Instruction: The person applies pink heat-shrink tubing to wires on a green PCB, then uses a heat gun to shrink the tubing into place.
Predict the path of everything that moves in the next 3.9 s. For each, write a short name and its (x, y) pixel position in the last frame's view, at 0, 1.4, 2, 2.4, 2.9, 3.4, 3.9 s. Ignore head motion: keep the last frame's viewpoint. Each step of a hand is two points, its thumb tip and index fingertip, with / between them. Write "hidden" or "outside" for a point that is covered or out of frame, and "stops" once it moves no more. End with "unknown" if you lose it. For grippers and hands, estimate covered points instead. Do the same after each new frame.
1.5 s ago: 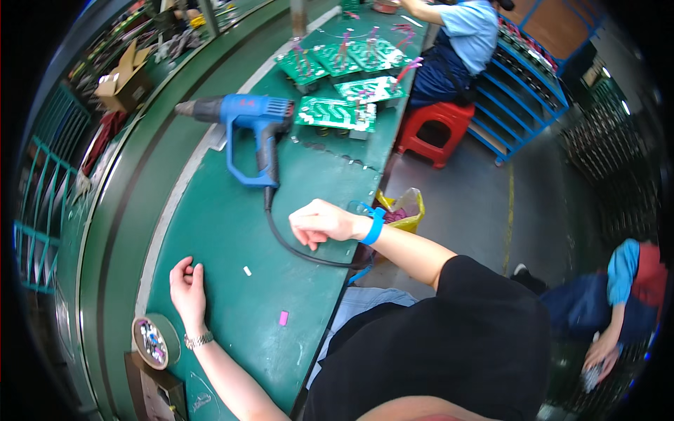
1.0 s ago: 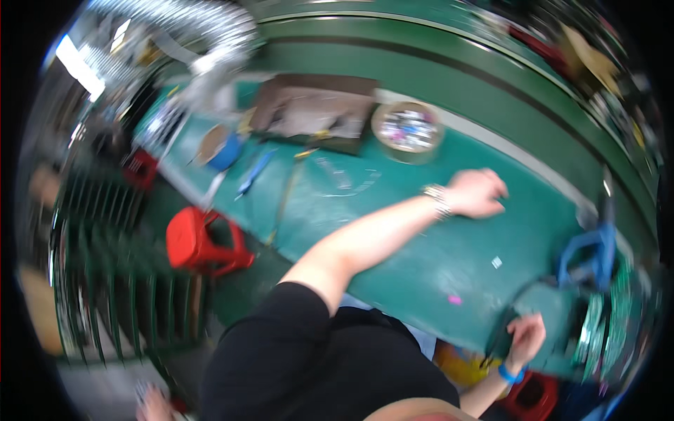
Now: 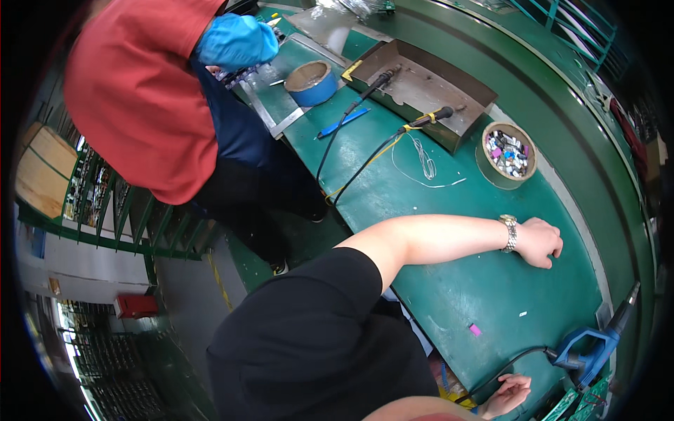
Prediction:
right hand: (516, 382)/(511, 381) (529, 393)/(508, 384) (529, 393)/(507, 384) (528, 393)/(507, 385) (529, 394)/(508, 385) (530, 394)/(508, 385) (520, 392)/(508, 383)

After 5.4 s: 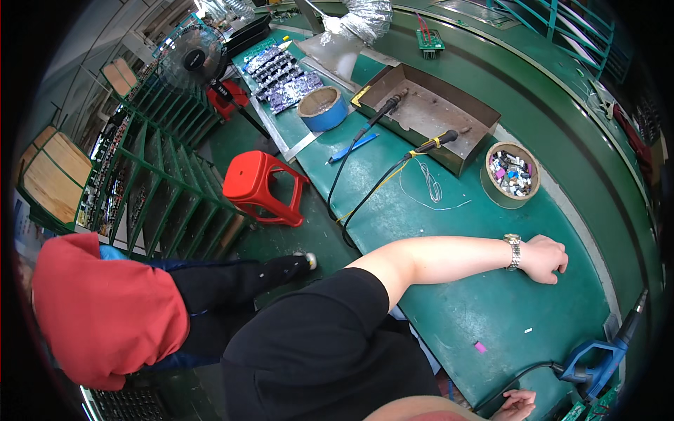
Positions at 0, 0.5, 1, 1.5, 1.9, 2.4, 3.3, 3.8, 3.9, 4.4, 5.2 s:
green circuit board with red wires: (430, 41) (430, 41) (430, 41) (430, 41) (430, 41) (430, 41) (442, 59) (534, 83) (564, 103) (554, 330) (556, 327)
pink heat-shrink sleeve: (480, 347) (480, 347) (480, 347) (480, 347) (480, 347) (480, 347) (480, 347) (480, 347) (480, 347) (480, 347) (575, 330)
right hand: (532, 402)/(515, 394) (531, 402)/(516, 394) (531, 399)/(515, 393) (536, 402)/(516, 395) (534, 401)/(521, 393) (532, 403)/(513, 394) (527, 392)/(507, 391) (529, 389)/(511, 385) (532, 390)/(514, 385) (502, 372)/(508, 367) (570, 335)/(584, 327)

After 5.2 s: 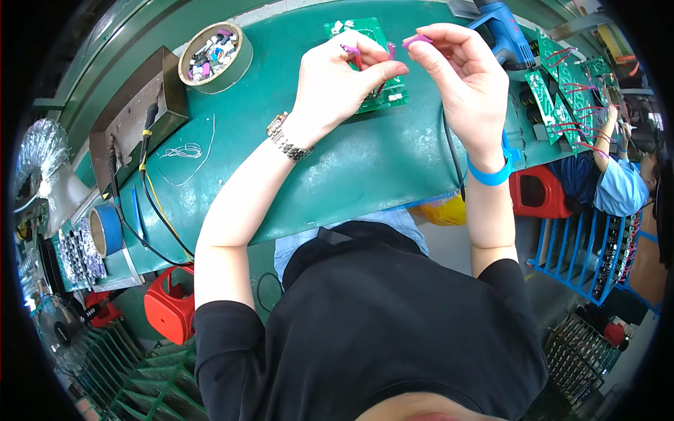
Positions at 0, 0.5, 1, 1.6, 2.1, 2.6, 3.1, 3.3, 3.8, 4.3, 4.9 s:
green circuit board with red wires: (377, 65) (369, 65) (353, 48) (348, 37) (345, 37) (359, 71) (362, 67) (359, 59) (365, 51) (371, 57) (375, 65)
pink heat-shrink sleeve: (416, 41) (406, 44) (408, 43) (407, 43) (402, 44) (417, 42) (418, 48) (411, 44) (372, 62) (377, 91) (379, 91)
left hand: (403, 71)/(385, 64) (404, 73)/(385, 65) (403, 70)/(386, 65) (409, 70)/(389, 65) (405, 68)/(390, 63) (395, 61)/(405, 57) (400, 67)/(400, 60) (399, 65)/(398, 59) (379, 90)/(383, 65) (363, 84)/(365, 75) (361, 90)/(359, 85)
right hand: (419, 50)/(421, 30) (406, 50)/(413, 32) (416, 47)/(420, 32) (413, 45)/(416, 33) (412, 45)/(416, 32) (427, 40)/(417, 30) (431, 52)/(426, 37) (428, 47)/(422, 30) (389, 74)/(391, 59) (378, 102)/(386, 95) (425, 122)/(436, 113)

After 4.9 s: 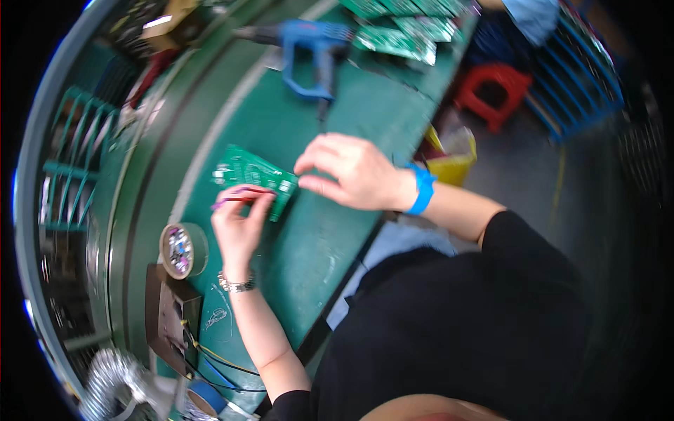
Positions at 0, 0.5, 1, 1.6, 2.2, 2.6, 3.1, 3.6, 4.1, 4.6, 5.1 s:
green circuit board with red wires: (254, 179) (270, 167) (259, 182) (259, 182) (259, 182) (259, 182) (259, 182) (259, 182) (259, 182) (259, 182) (252, 186)
handful of pink heat-shrink sleeves: hidden hidden hidden hidden hidden hidden (466, 155) (305, 235) stops
pink heat-shrink sleeve: hidden hidden hidden hidden hidden hidden hidden hidden (326, 211) (321, 201) (222, 179)
left hand: (269, 196)/(264, 195) (260, 206)/(235, 169) (206, 266)/(205, 268) (172, 295)/(185, 297) (185, 333)/(187, 322) (212, 325)/(208, 309) (228, 270)/(219, 257) (314, 269)/(287, 241) (313, 264)/(287, 234) (266, 231)/(242, 207) (244, 185)/(245, 176)
right hand: (311, 181)/(310, 169) (457, 155)/(454, 151) (391, 166)/(391, 161) (419, 195)/(417, 198) (433, 164)/(434, 162) (444, 162)/(445, 162) (461, 142)/(457, 141) (324, 252)/(303, 246) (334, 191)/(313, 194) (329, 197)/(324, 194) (233, 171)/(227, 159)

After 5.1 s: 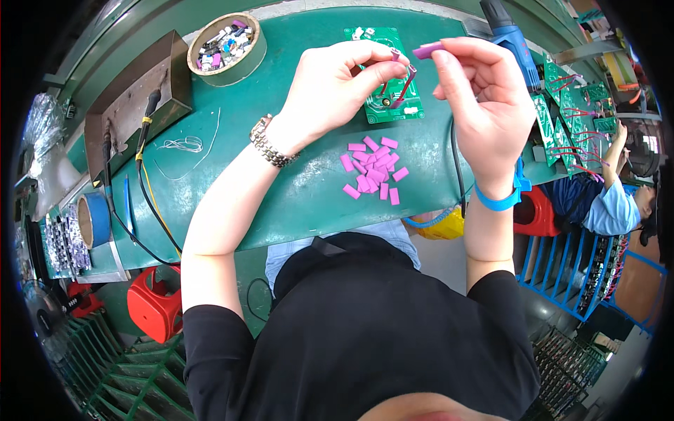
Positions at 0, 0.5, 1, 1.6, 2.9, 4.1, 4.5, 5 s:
green circuit board with red wires: (385, 76) (384, 74) (383, 78) (388, 85) (386, 62) (393, 73) (399, 74) (387, 21)
pink heat-shrink sleeve: (397, 103) (397, 103) (397, 103) (399, 99) hidden (395, 99) (388, 28) (388, 28)
pink heat-shrink sleeve: (427, 51) (412, 44) (390, 42) hidden hidden (385, 89) (376, 21) (376, 21)
left hand: (400, 70)/(401, 65) (400, 69)/(393, 60) (389, 65)/(392, 48) (391, 53)/(388, 42) (383, 97)/(380, 89) (377, 94)/(378, 86) (355, 80)/(345, 73) (334, 24)/(336, 24)
right hand: (438, 59)/(445, 46) (424, 53)/(432, 37) (407, 53)/(402, 38) (402, 98)/(403, 76) (405, 97)/(408, 89) (403, 107)/(407, 100) (504, 84)/(514, 83) (486, 62)/(481, 72)

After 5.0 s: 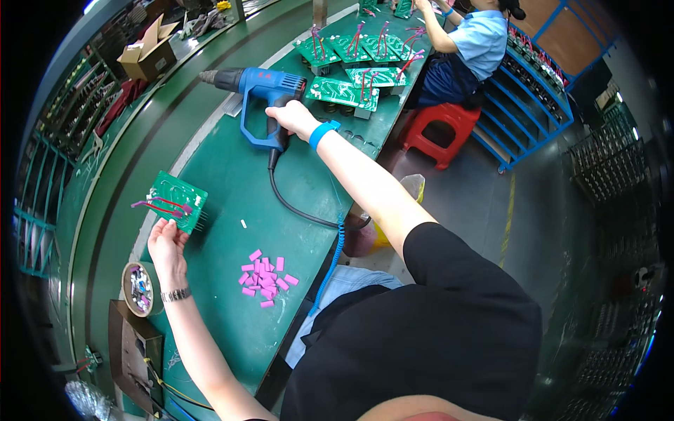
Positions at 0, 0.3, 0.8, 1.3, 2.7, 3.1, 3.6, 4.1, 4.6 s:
blue heat gun: (265, 85) (266, 83) (263, 86) (271, 51) (270, 125) (269, 130) (261, 142) (257, 150) (258, 165)
left hand: (171, 219)/(172, 216) (167, 207)/(169, 203) (159, 227)/(153, 222) (148, 221)/(139, 218) (144, 214)/(136, 204) (144, 218)/(134, 208) (142, 218)/(133, 207) (140, 216)/(131, 205) (122, 229)/(114, 215)
right hand: (267, 113)/(276, 120) (266, 106)/(270, 112) (267, 101)/(266, 106) (281, 77)/(276, 76) (323, 158)/(306, 141) (322, 164)/(306, 147) (316, 177)/(302, 160) (313, 188)/(302, 172) (300, 201)/(284, 173)

